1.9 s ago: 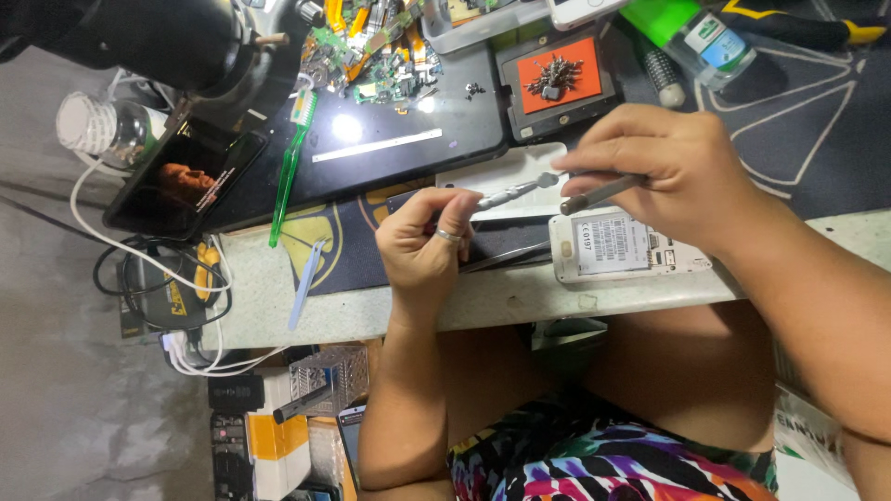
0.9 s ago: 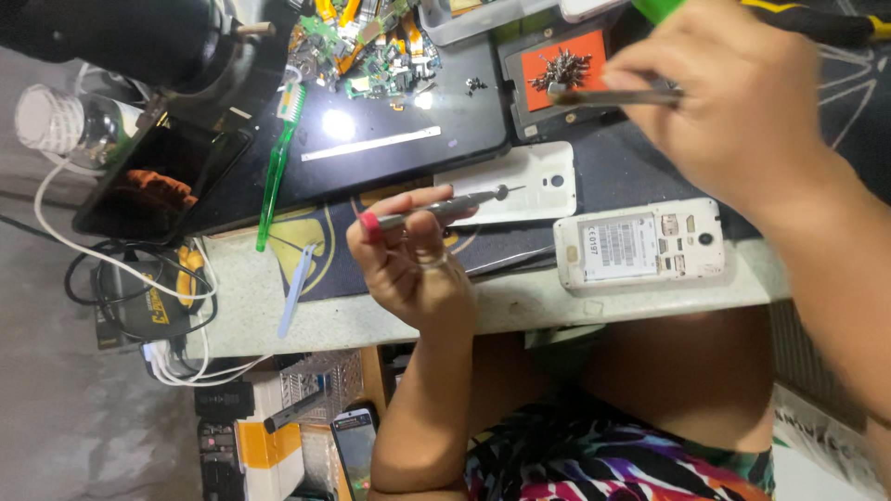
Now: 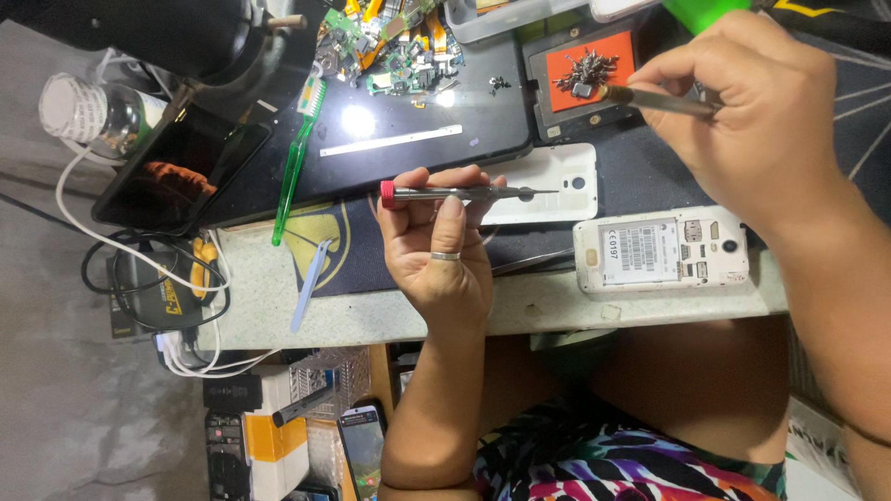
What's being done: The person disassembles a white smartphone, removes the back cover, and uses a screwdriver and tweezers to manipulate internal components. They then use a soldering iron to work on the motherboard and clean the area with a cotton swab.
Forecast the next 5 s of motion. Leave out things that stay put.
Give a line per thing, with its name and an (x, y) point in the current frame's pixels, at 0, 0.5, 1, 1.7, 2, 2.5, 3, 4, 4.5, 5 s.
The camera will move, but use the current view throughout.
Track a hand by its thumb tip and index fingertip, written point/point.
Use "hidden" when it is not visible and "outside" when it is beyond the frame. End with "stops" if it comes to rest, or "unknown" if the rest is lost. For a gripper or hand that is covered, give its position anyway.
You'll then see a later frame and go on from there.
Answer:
silver screwdriver with red cap: (466, 193) (464, 193) (549, 248) (590, 281) (604, 283) (623, 301) (626, 307) (630, 297) (613, 291) (608, 300)
ribbed metal craft knife: (671, 104) (651, 102) (641, 211) stops
left hand: (449, 204)/(422, 172) (453, 201)/(419, 164) (556, 247)/(520, 232) (591, 279)/(572, 269) (600, 284)/(594, 270) (624, 302)/(638, 301) (643, 321)/(656, 318) (652, 307)/(692, 299) (632, 298)/(649, 280) (606, 294)/(615, 290)
right hand: (646, 95)/(657, 85) (635, 91)/(643, 89) (635, 233)/(619, 208) (650, 234)/(643, 214) (645, 241)/(640, 213) (645, 242)/(640, 214) (654, 233)/(652, 213) (635, 236)/(632, 212) stops

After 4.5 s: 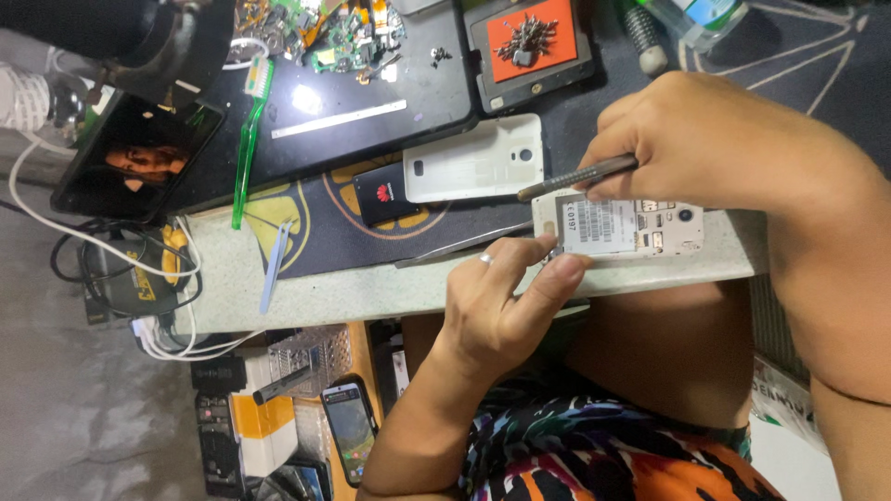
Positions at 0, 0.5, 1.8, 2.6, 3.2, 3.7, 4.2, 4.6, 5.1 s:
silver screwdriver with red cap: (554, 257) (544, 267) (520, 258) (527, 279) (549, 293) (544, 269) (554, 276) (551, 265) (515, 262)
left hand: (577, 264)/(582, 244) (549, 261)/(541, 255) (549, 259)/(493, 250) (555, 265)/(522, 281) (575, 308)/(564, 311) (567, 275)/(555, 293) (567, 275)/(590, 304) (567, 282)/(559, 284) (545, 257)/(480, 259)

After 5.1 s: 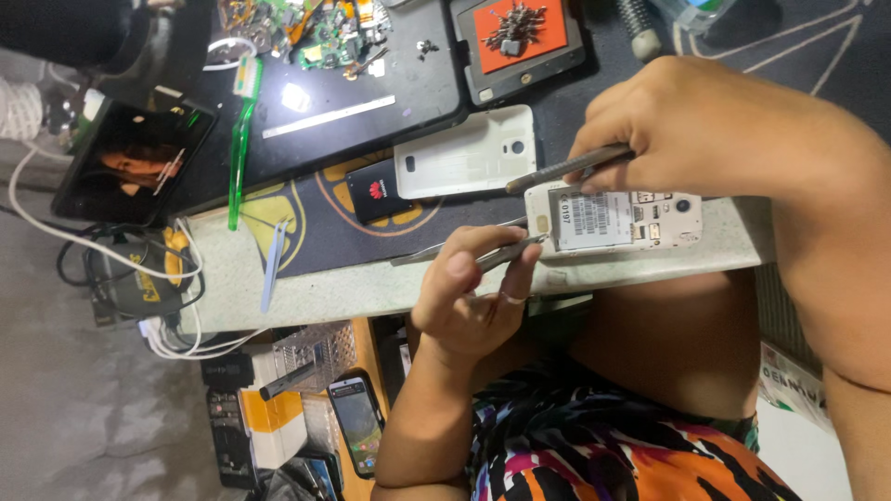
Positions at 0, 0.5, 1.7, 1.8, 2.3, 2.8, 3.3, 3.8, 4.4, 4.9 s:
silver screwdriver with red cap: (501, 255) (512, 266) (527, 293) (539, 286) (536, 268) (525, 267) (524, 266) (524, 258) (525, 256) (446, 251)
left hand: (535, 248)/(461, 253) (542, 259)/(484, 271) (552, 310)/(535, 311) (569, 294)/(556, 307) (544, 275)/(537, 291) (538, 268)/(512, 287) (536, 264)/(507, 285) (548, 257)/(499, 268) (547, 262)/(499, 267) (480, 251)/(375, 248)
right hand: (587, 194)/(577, 164) (584, 193)/(579, 163) (590, 191)/(587, 160) (587, 194)/(584, 161) (596, 190)/(592, 165) (594, 194)/(590, 169) (587, 194)/(583, 168) (582, 186)/(601, 168) stops

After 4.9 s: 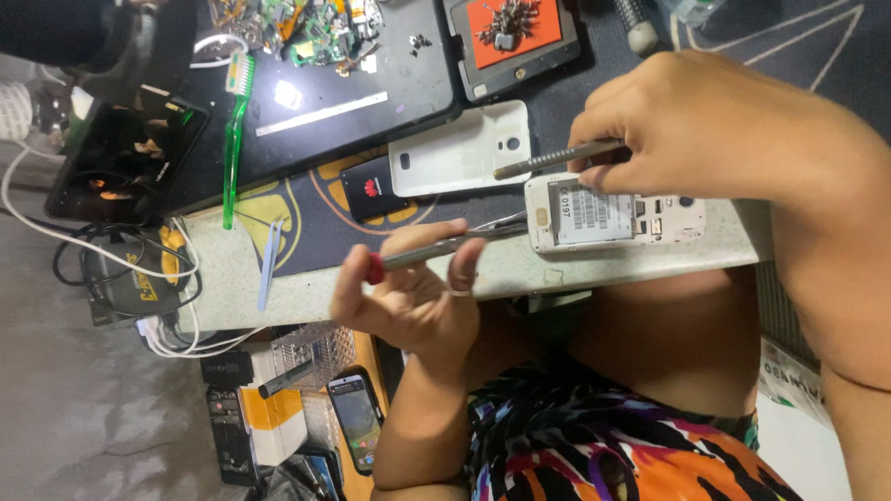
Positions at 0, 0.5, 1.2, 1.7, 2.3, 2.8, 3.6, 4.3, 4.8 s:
silver screwdriver with red cap: (439, 249) (348, 222) (408, 170) (424, 162) stops
ribbed metal craft knife: (579, 152) (565, 160) (563, 157) (566, 163) (576, 160) (577, 164) (605, 81) outside outside
white phone inner frame: (615, 212) (615, 212) (615, 212) (615, 212) (610, 211) (614, 213) (609, 208) outside outside
left hand: (474, 249)/(365, 247) (353, 218)/(306, 228) (418, 180)/(414, 177) (548, 255)/(540, 206) (547, 262)/(545, 193) (544, 273)/(540, 199) (555, 264)/(526, 204) (523, 61)/(550, 71) (526, 84)/(554, 87)
right hand: (594, 180)/(592, 156) (560, 195)/(551, 157) (564, 188)/(548, 157) (557, 198)/(554, 161) (573, 196)/(573, 160) (572, 204)/(614, 171) (568, 129)/(570, 118) outside outside

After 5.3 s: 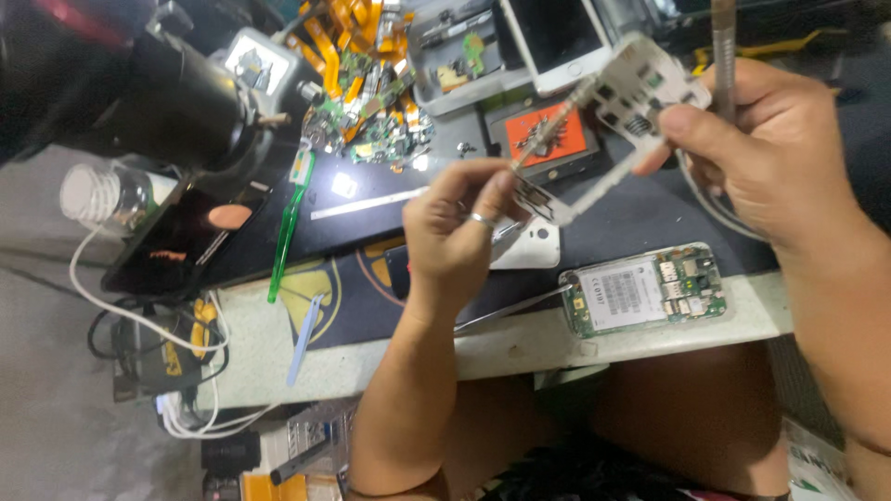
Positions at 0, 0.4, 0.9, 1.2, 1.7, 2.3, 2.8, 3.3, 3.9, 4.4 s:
silver screwdriver with red cap: (481, 255) (481, 255) (492, 247) (529, 260) (440, 290) (502, 307) (487, 306) (400, 310) (375, 313) (375, 313)
ribbed metal craft knife: (724, 77) (646, 148) (726, 94) (728, 84) (664, 117) (584, 204) (582, 191) (612, 152) (560, 202) (502, 188)
white phone inner frame: (608, 128) (535, 220) (584, 159) (584, 141) (570, 196) (525, 248) (519, 236) stops
left hand: (508, 185)/(514, 174) (454, 206)/(457, 192) (461, 279)/(474, 250) (495, 276)/(515, 254) (429, 294)/(438, 272) (477, 291)/(485, 286) (507, 298)/(481, 285) (400, 315)/(388, 303) (533, 237)/(511, 188) (494, 200)/(497, 182)
right hand: (672, 116)/(670, 122) (606, 208)/(593, 170) (650, 121)/(664, 128) (660, 112)/(675, 106) (622, 159)/(631, 155) (567, 222)/(581, 205) (569, 212)/(578, 181) (599, 173)/(590, 154) (554, 213)/(549, 191) (595, 191)/(585, 173)

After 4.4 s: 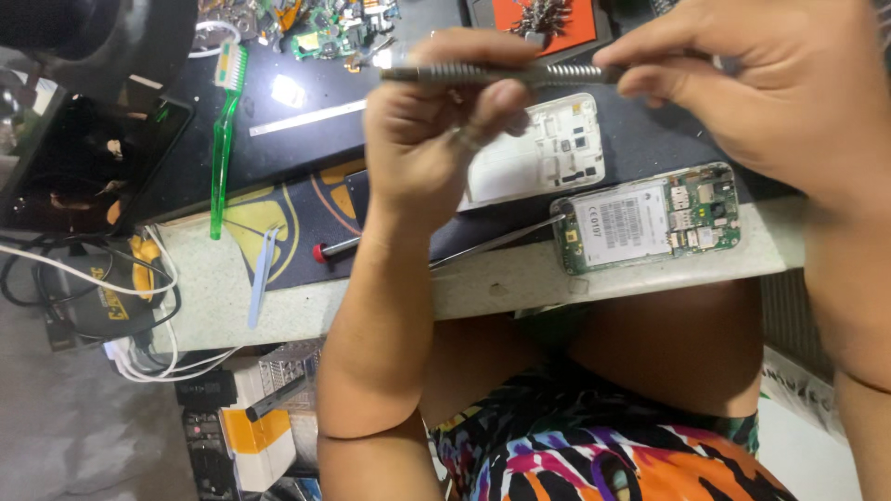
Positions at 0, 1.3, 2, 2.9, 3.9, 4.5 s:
ribbed metal craft knife: (512, 74) (333, 18) (352, 8) (350, 2) outside (411, 4)
metal tweezers: (490, 245) (490, 245) (783, 65) (632, 40) stops
opened smartphone body: (646, 218) (646, 218) (646, 218) (646, 218) (600, 221) (593, 222)
left hand: (506, 89)/(509, 62) (264, 16)/(313, 20) (298, 3)/(338, 17) (324, 3)/(347, 6) (400, 5)/(398, 0) (401, 7)/(405, 6)
right hand: (628, 80)/(619, 54) (625, 171)/(597, 167) (788, 84)/(795, 81) (693, 236)/(699, 123) (673, 261)/(694, 154) (659, 263)/(684, 179)

